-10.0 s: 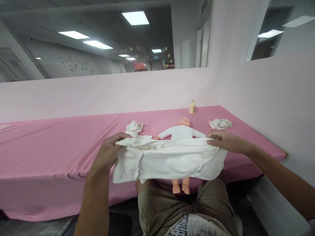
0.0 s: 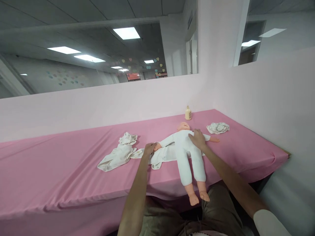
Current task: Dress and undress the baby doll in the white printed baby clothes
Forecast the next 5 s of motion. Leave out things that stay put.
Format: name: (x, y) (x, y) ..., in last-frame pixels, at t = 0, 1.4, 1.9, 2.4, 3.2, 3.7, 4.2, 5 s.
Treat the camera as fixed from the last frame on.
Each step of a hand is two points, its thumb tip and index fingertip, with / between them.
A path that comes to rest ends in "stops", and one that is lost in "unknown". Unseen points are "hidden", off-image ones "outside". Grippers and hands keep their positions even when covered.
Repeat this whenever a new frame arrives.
white printed baby shirt: (169, 153) (162, 147) (171, 147) (171, 143) (171, 142) (171, 142) (174, 142) (208, 141)
left hand: (157, 143)/(154, 147) (161, 130)/(159, 129) (171, 136)/(170, 134) (160, 153)/(161, 148) (188, 134)/(189, 132) (204, 136)/(203, 130) (204, 131)/(201, 129) (199, 129)/(197, 128)
right hand: (190, 134)/(191, 132) (167, 145)/(164, 142) (169, 131)/(169, 137) (180, 129)/(180, 128) (220, 138)/(220, 137) (217, 130)/(214, 130) (200, 137)/(200, 137) (227, 131)/(224, 131)

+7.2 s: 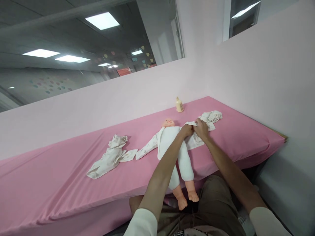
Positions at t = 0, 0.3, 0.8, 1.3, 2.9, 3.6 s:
white printed baby shirt: (194, 137) (194, 139) (188, 138) (187, 140) (187, 142) (178, 143)
left hand: (193, 130)/(193, 131) (188, 132)/(189, 132) (157, 146)/(154, 144) (158, 148)/(159, 151) (157, 149)/(154, 151) unknown
right hand: (196, 125)/(194, 123) (193, 127)/(192, 125) (196, 135)/(197, 135) (193, 135)/(194, 134) (194, 133)/(194, 134) (177, 132)/(176, 127)

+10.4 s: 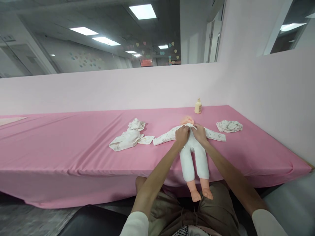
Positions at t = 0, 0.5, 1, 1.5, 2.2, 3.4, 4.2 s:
left hand: (187, 130)/(188, 131) (186, 131)/(188, 131) (186, 129)/(186, 134) (187, 128)/(189, 131) (187, 128)/(187, 131) (184, 133)/(184, 135) (189, 135)/(189, 139)
right hand: (193, 127)/(190, 127) (191, 128)/(188, 129) (191, 131)/(186, 130) (191, 132)/(187, 130) (191, 131)/(187, 128) (197, 136)/(194, 137) (194, 136)/(190, 134)

